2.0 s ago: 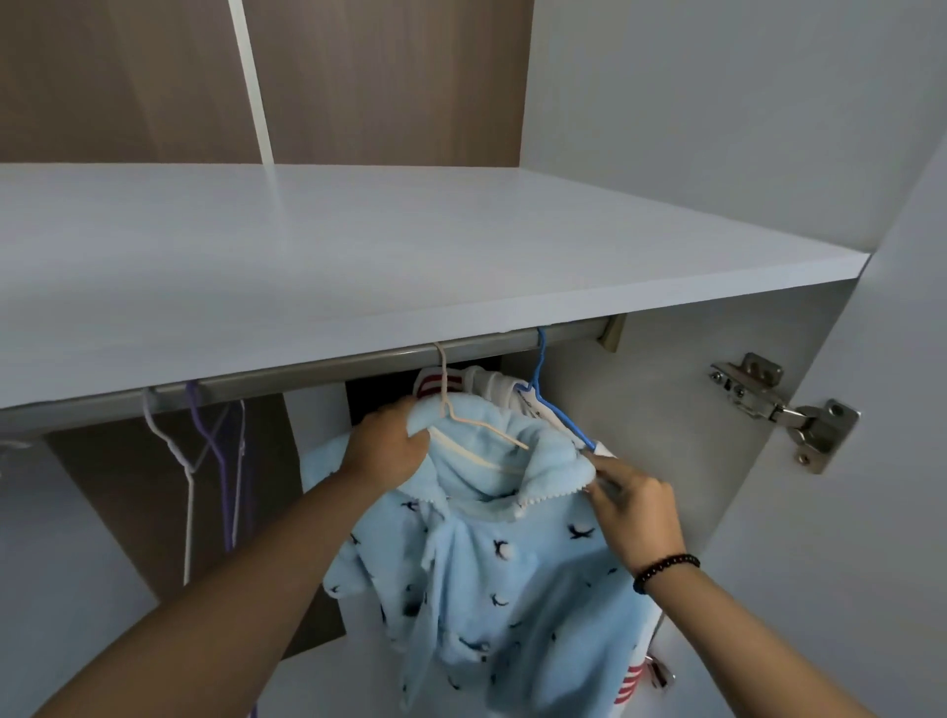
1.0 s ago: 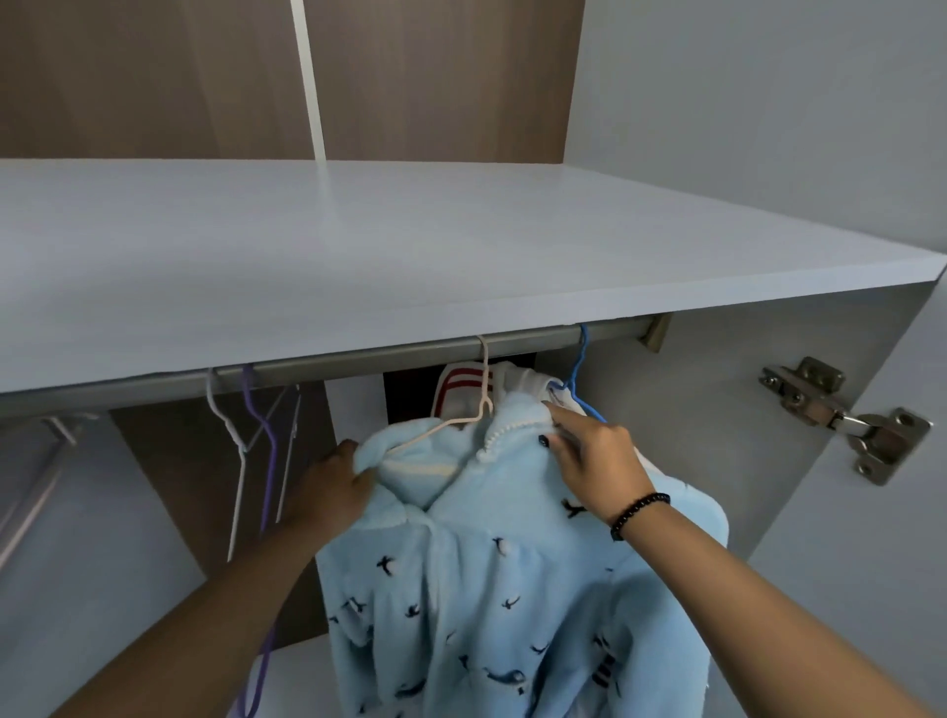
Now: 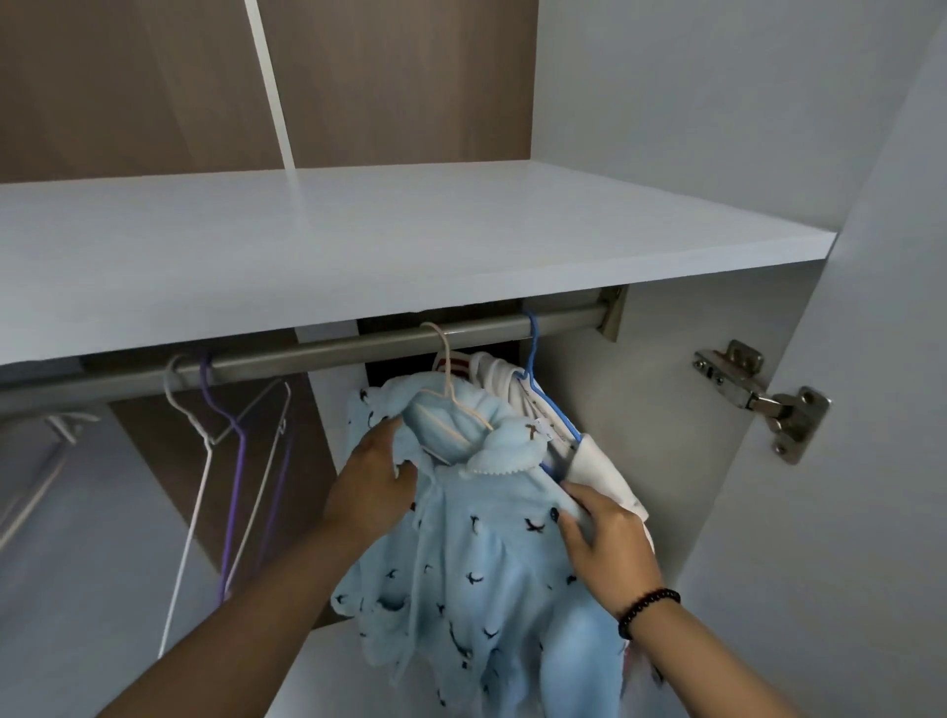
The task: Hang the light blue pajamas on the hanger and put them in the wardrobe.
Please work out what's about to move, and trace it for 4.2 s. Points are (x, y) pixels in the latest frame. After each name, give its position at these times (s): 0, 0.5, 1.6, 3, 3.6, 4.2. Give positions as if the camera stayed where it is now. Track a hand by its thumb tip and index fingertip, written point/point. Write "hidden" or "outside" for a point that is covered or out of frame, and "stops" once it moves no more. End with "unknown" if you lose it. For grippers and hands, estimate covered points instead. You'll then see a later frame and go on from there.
light blue pajama top: (481, 555) (490, 562) (463, 545) stops
left hand: (408, 459)/(395, 411) (475, 563)/(466, 504) outside unknown
right hand: (559, 510)/(554, 486) (551, 597)/(562, 533) unknown

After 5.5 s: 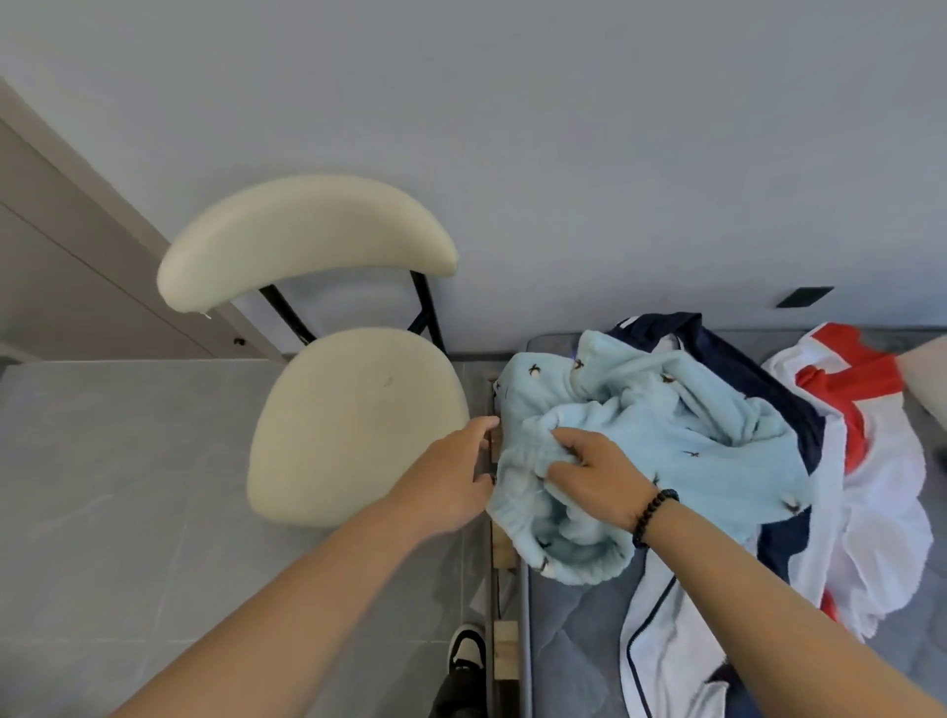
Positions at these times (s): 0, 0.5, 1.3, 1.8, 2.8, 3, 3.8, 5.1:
light blue pajama pants: (644, 444) (424, 518) outside hidden hidden hidden hidden hidden
left hand: (492, 474)/(499, 415) (266, 459)/(283, 457) unknown
right hand: (550, 469)/(563, 472) (288, 459)/(313, 455) unknown

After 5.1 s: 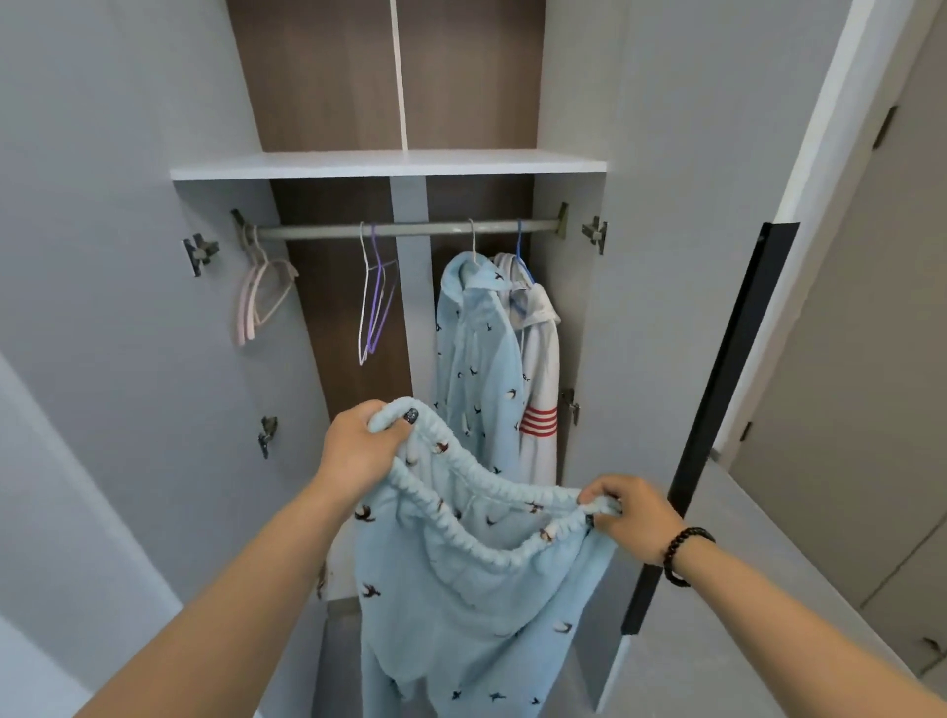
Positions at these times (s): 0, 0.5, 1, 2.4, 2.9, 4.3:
light blue pajama pants: (466, 592) (436, 447) (393, 392) (354, 376) (377, 413) (357, 390)
purple hanger: (380, 296) (380, 296) (380, 296) (402, 275) (463, 302) (414, 327)
left hand: (400, 420)/(398, 433) (374, 339)/(381, 341) (346, 319)/(352, 320) (342, 328)/(346, 329) (330, 330)/(332, 336) (355, 299)/(364, 296)
right hand: (601, 520)/(581, 510) (517, 420)/(506, 412) (429, 339)/(420, 344) (393, 278)/(390, 271) (457, 299)/(446, 292) (407, 308)/(423, 322)

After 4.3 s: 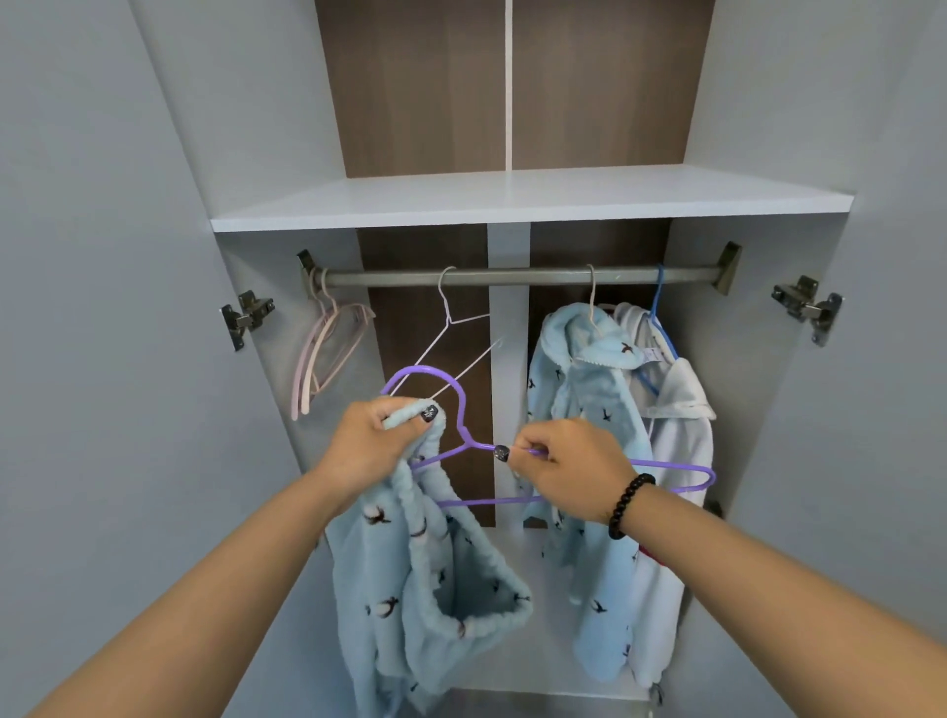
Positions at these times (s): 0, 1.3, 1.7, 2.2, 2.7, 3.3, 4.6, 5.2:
light blue pajama pants: (414, 577) (424, 631) (447, 614) (514, 584) (541, 579) (520, 592) (511, 654) (452, 668)
purple hanger: (511, 471) (470, 429) (448, 498) (531, 438) (556, 450) (504, 486) (494, 483) (447, 490)
left hand: (426, 416)/(438, 414) (378, 409)/(377, 464) (401, 496)/(373, 528) (520, 436)/(489, 463) (481, 433)/(482, 418) (400, 357)/(402, 353) (487, 524)/(495, 511) (433, 516)/(444, 533)
right hand: (503, 444)/(526, 471) (544, 592)/(554, 598) (646, 507)/(646, 502) (591, 457)/(584, 433) (590, 459)/(628, 486) (532, 498)/(560, 519) (483, 462)/(483, 454) (461, 527)/(463, 561)

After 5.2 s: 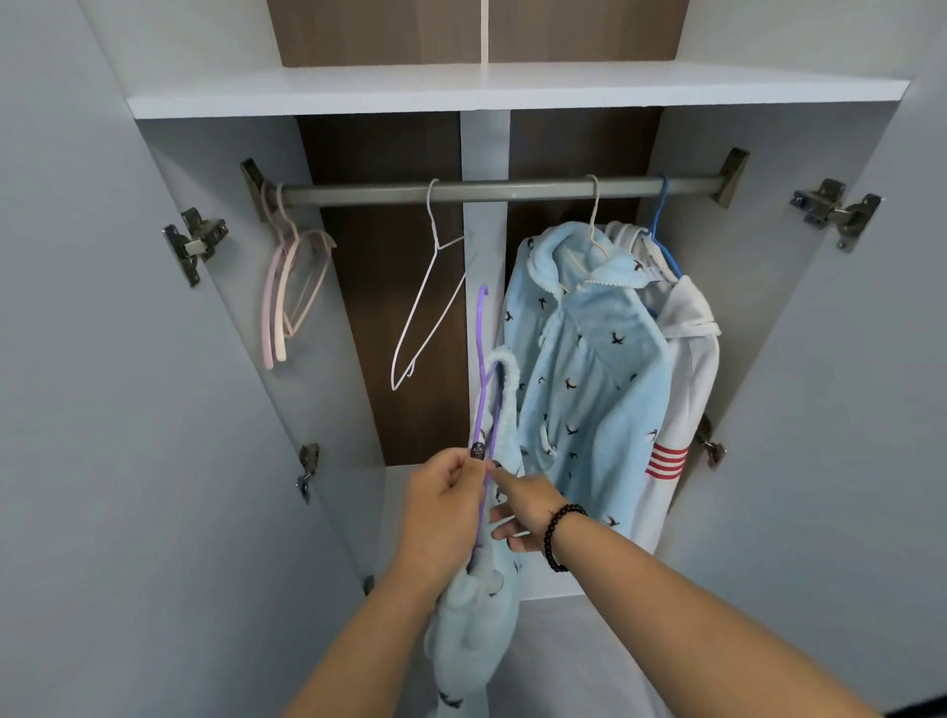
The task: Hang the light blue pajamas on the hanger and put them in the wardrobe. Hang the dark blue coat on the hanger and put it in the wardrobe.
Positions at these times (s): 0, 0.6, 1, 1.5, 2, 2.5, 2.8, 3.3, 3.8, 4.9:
light blue pajama pants: (476, 600) (474, 574) (509, 469) (542, 403) (551, 411) (556, 419) (556, 436) stops
purple hanger: (484, 429) (467, 378) (510, 291) (551, 232) (564, 251) (571, 259) (570, 263) (570, 263) hidden hidden
left hand: (473, 459)/(488, 475) (471, 416)/(476, 433) (512, 327)/(518, 340) (548, 256)/(553, 268) (562, 280)/(565, 288) (563, 302)/(569, 301) (571, 343)/(575, 336) (718, 575)/(734, 581) outside unknown
right hand: (488, 466)/(492, 499) (477, 455)/(478, 478) (518, 367)/(499, 353) (566, 296)/(565, 270) (578, 321)/(566, 298) (604, 328)/(596, 308) (616, 376)/(613, 350) (774, 663)/(788, 627) outside unknown

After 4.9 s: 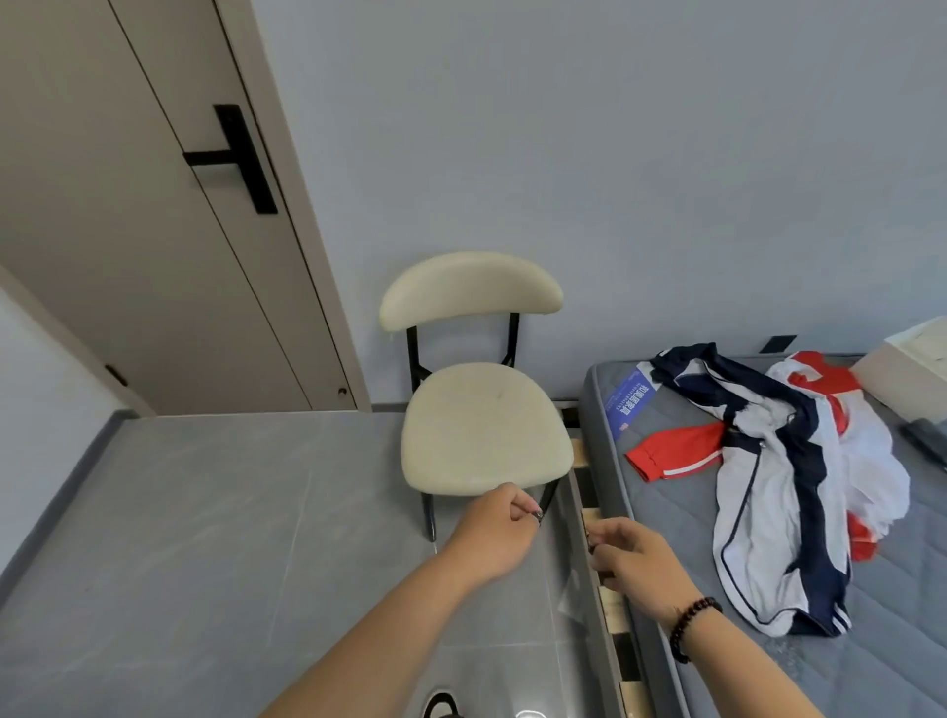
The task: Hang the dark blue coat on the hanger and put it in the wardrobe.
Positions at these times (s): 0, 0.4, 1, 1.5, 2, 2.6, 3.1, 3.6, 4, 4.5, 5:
dark blue and white coat: (772, 481) (772, 481) (772, 481) (772, 484) (768, 441) (657, 355) (516, 380) (264, 477) (17, 702) outside outside
left hand: (531, 513)/(540, 513) (571, 432)/(581, 428) (687, 392)/(697, 389) (693, 424)/(699, 421) (679, 423)/(681, 417) (612, 332)/(616, 342) (446, 239)/(453, 251) (89, 299)/(119, 313) outside outside unknown
right hand: (597, 556)/(586, 540) (644, 456)/(637, 442) (745, 437)/(738, 434) (739, 465)/(742, 472) (701, 411)/(725, 404) (630, 221)/(632, 224) (500, 323)/(479, 300) (236, 429)/(249, 425) outside outside outside

